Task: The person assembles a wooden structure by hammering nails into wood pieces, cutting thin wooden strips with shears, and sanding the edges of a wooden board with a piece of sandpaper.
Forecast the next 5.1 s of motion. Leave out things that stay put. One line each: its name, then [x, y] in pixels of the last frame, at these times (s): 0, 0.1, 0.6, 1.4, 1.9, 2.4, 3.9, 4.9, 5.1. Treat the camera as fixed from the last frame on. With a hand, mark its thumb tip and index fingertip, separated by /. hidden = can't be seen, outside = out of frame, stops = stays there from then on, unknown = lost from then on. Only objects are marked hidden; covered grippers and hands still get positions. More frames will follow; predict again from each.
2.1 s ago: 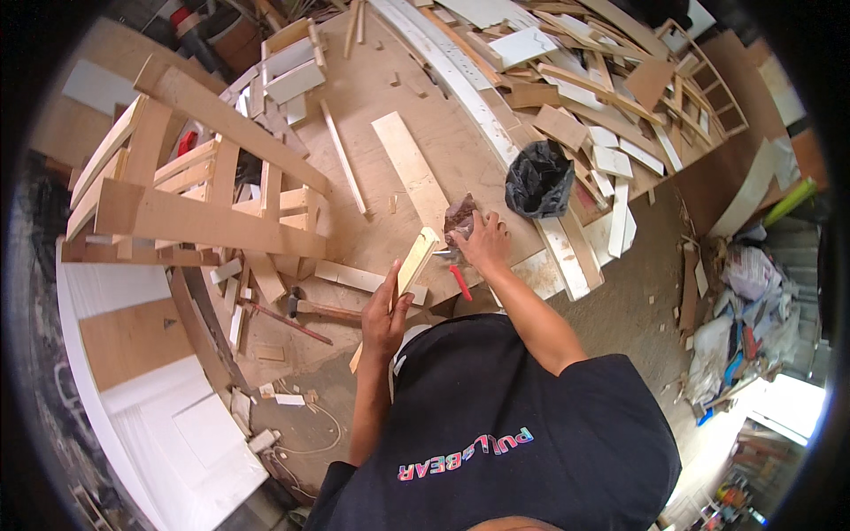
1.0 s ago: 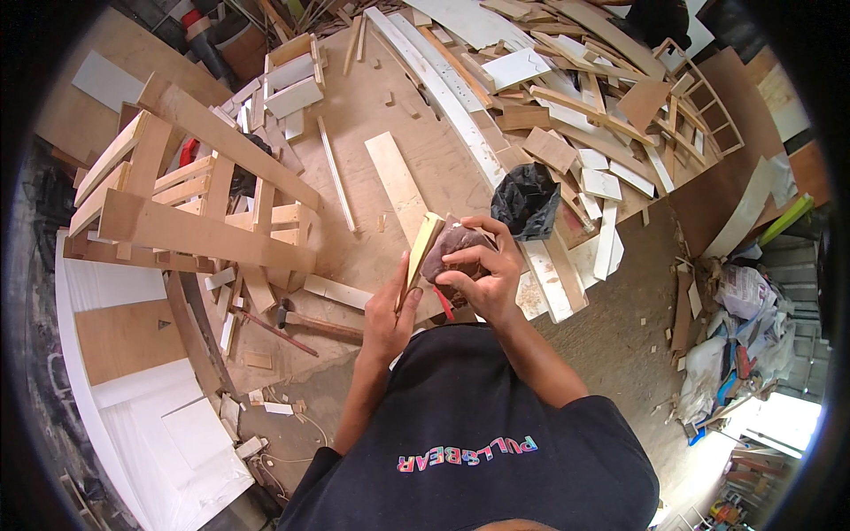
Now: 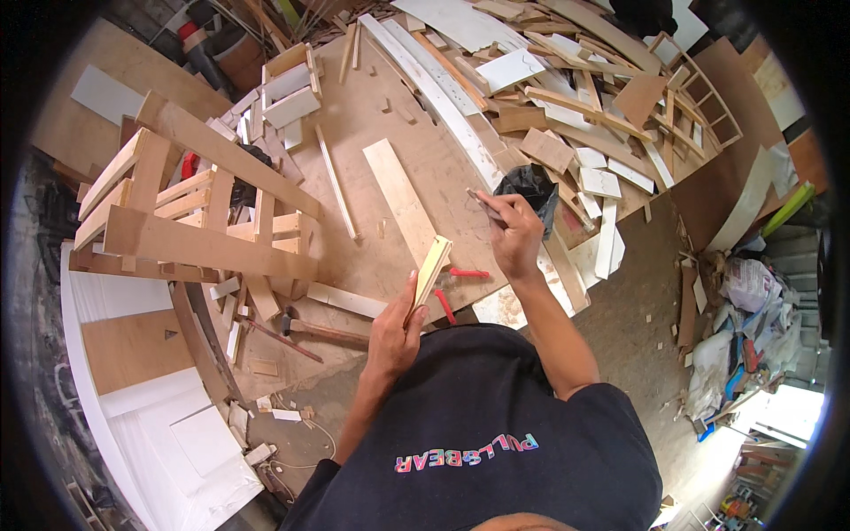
long narrow wooden strip: [426, 276] [427, 276] [414, 266] [429, 269] [402, 274] [413, 290] [331, 364] [340, 314] [352, 300]
reddish-brown sandpaper piece: [487, 207] [479, 222] [482, 254] [493, 244] [465, 280] [449, 277] [351, 355] [444, 251] [444, 251]
left hand: [424, 309]/[413, 270] [422, 308]/[412, 270] [409, 303]/[398, 263] [425, 302]/[415, 261] [411, 312]/[396, 276] [411, 321]/[399, 281] [330, 384]/[315, 352] [339, 348]/[333, 313] [350, 334]/[344, 299]
right hand: [491, 222]/[478, 195] [483, 232]/[472, 206] [478, 261]/[472, 237] [490, 247]/[492, 219] [478, 281]/[460, 258] [457, 276]/[454, 247] [365, 367]/[343, 349] [446, 303]/[476, 262] [450, 303]/[479, 261]

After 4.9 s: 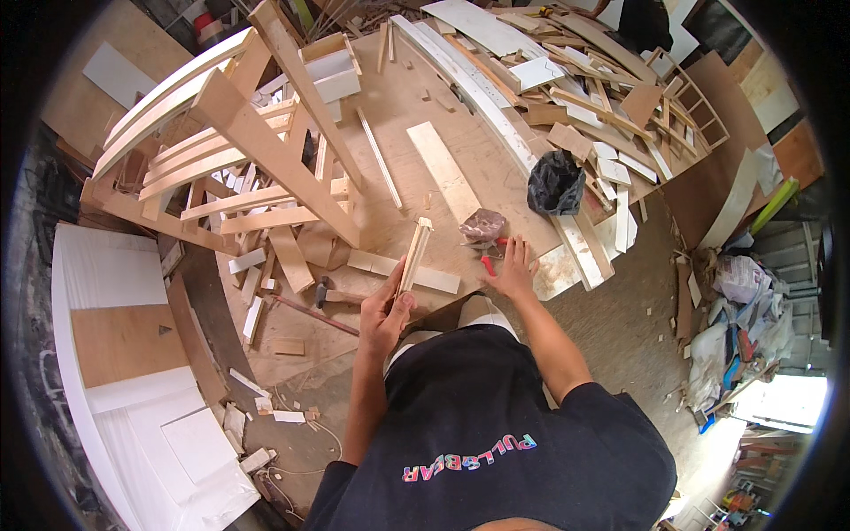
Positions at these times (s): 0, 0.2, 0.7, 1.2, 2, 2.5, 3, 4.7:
long narrow wooden strip: [413, 260] [426, 247] [460, 212] [499, 196] [479, 204] [447, 227] [428, 252] [465, 238]
reddish-brown sandpaper piece: [483, 226] [483, 226] [529, 207] [554, 211] [534, 230] [538, 231] [538, 231] [511, 227]
red-handled shears: [489, 250] [489, 250] [553, 235] [549, 187] [527, 195] [507, 215] [472, 250] [485, 196]
left hand: [410, 296]/[403, 261] [423, 280]/[414, 247] [455, 246]/[445, 213] [498, 231]/[486, 196] [476, 239]/[466, 202] [438, 262]/[430, 225] [418, 287]/[412, 251] [468, 265]/[454, 242]
right hand: [484, 278]/[513, 238] [488, 277]/[515, 238] [540, 260]/[557, 238] [543, 212]/[565, 178] [521, 220]/[541, 190] [499, 240]/[512, 208] [465, 273]/[480, 243] [504, 212]/[515, 195]

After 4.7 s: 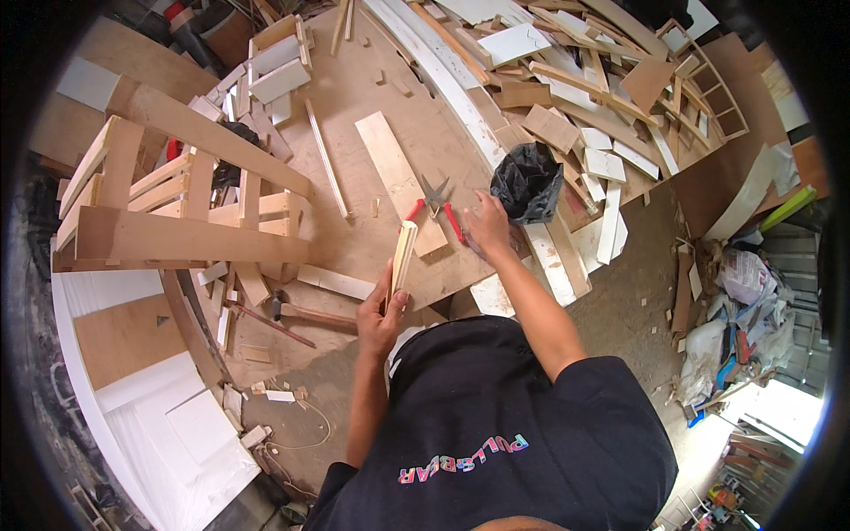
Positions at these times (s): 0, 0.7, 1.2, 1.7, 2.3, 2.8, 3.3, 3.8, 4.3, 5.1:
long narrow wooden strip: [401, 262] [434, 263] [430, 263] [434, 262] [428, 274] [425, 264] [422, 266] [397, 271] [313, 250] [280, 306]
reddish-brown sandpaper piece: [470, 232] [470, 236] [469, 238] [478, 247] [478, 251] [490, 229] [467, 257] [451, 252] [416, 264] [322, 299]
left hand: [402, 294]/[391, 266] [430, 295]/[421, 262] [424, 295]/[416, 260] [433, 291]/[422, 255] [424, 297]/[419, 266] [421, 298]/[411, 268] [421, 297]/[409, 264] [396, 301]/[395, 268] [316, 280]/[301, 248] [292, 310]/[278, 304]
right hand: [464, 213]/[479, 193] [478, 243]/[468, 221] [475, 241]/[468, 223] [473, 237]/[464, 243] [479, 240]/[468, 236] [490, 223]/[480, 219] [464, 240]/[453, 240] [459, 243]/[446, 243] [421, 251]/[417, 246] [332, 303]/[328, 288]

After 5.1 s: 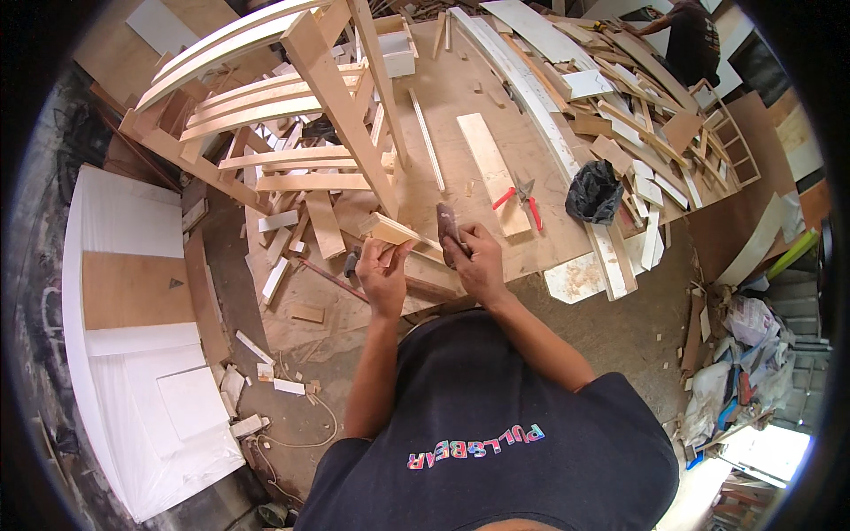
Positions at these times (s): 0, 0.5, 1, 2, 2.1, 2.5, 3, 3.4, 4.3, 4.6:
long narrow wooden strip: [396, 235] [400, 227] [397, 233] [395, 231] [393, 228] [402, 224] [439, 217] [460, 209] [540, 191] [550, 196]
reddish-brown sandpaper piece: [449, 232] [433, 239] [441, 261] [427, 232] [429, 234] [443, 224] [472, 211] [503, 209] [575, 207] [582, 216]
left hand: [408, 242]/[395, 232] [408, 237]/[398, 231] [403, 241]/[392, 235] [414, 245]/[413, 230] [412, 244]/[411, 230] [419, 241]/[414, 223] [450, 236]/[441, 223] [463, 229]/[460, 203] [531, 222]/[530, 187] [541, 223]/[539, 193]
right hand: [447, 245]/[446, 231] [444, 260]/[427, 228] [442, 269]/[434, 256] [436, 254]/[416, 220] [436, 253]/[415, 219] [444, 229]/[440, 208] [472, 214]/[474, 199] [498, 202]/[492, 195] [565, 188]/[568, 180] [572, 193]/[575, 182]

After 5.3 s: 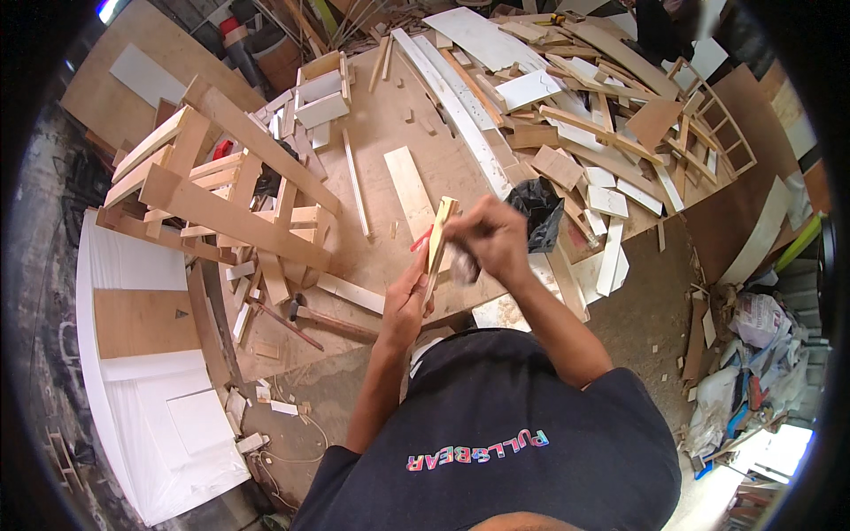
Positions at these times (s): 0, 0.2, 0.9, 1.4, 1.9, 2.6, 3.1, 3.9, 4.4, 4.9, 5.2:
long narrow wooden strip: [437, 246] [439, 245] [431, 253] [425, 260] [412, 267] [351, 294] [308, 295] [302, 301] [299, 295] [301, 300] [297, 306]
reddish-brown sandpaper piece: [464, 259] [473, 248] [459, 282] [465, 270] [449, 273] [387, 294] [384, 298] [325, 303] [322, 297] [328, 311] [325, 320]
left hand: [425, 279]/[424, 245] [427, 282]/[426, 247] [421, 283]/[419, 247] [418, 287]/[412, 259] [403, 297]/[396, 267] [344, 321]/[335, 300] [305, 326]/[296, 305] [300, 331]/[290, 312] [297, 325]/[287, 307] [299, 326]/[290, 308] [299, 331]/[288, 313]
right hand: [444, 241]/[449, 230] [453, 229]/[457, 217] [443, 254]/[479, 249] [448, 247]/[474, 238] [433, 245]/[431, 229] [363, 275]/[384, 249] [367, 272]/[378, 268] [306, 280]/[323, 284] [301, 274]/[315, 275] [312, 280]/[321, 276] [308, 289]/[317, 288]

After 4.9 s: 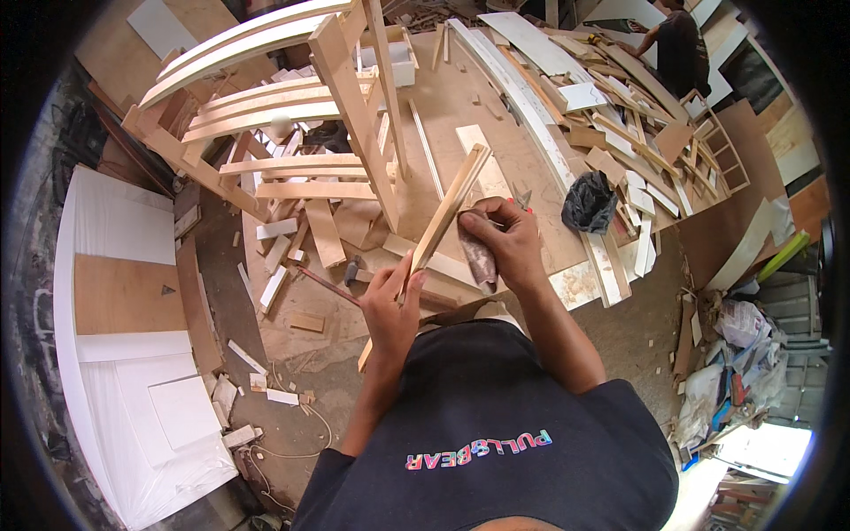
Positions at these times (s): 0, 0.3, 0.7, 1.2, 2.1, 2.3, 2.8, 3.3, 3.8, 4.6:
long narrow wooden strip: [428, 243] [426, 249] [419, 251] [419, 250] [440, 237] [447, 230] [470, 217] [499, 204] [498, 204] [475, 226]
reddish-brown sandpaper piece: [478, 252] [465, 264] [455, 272] [455, 265] [485, 233] [493, 227] [509, 214] [557, 211] [522, 252] [526, 254]
left hand: [421, 273]/[408, 253] [424, 278]/[412, 257] [416, 281]/[403, 261] [417, 280]/[402, 258] [437, 263]/[422, 246] [443, 258]/[429, 240] [467, 242]/[453, 225] [496, 232]/[481, 214] [491, 236]/[479, 226] [476, 260]/[464, 254]
right hand: [467, 215]/[470, 215] [453, 227]/[455, 230] [445, 227]/[449, 230] [445, 223]/[449, 225] [472, 203]/[475, 206] [483, 192]/[484, 196] [500, 178]/[502, 182] [551, 183]/[546, 182] [515, 241]/[519, 232] [528, 218]/[528, 221]

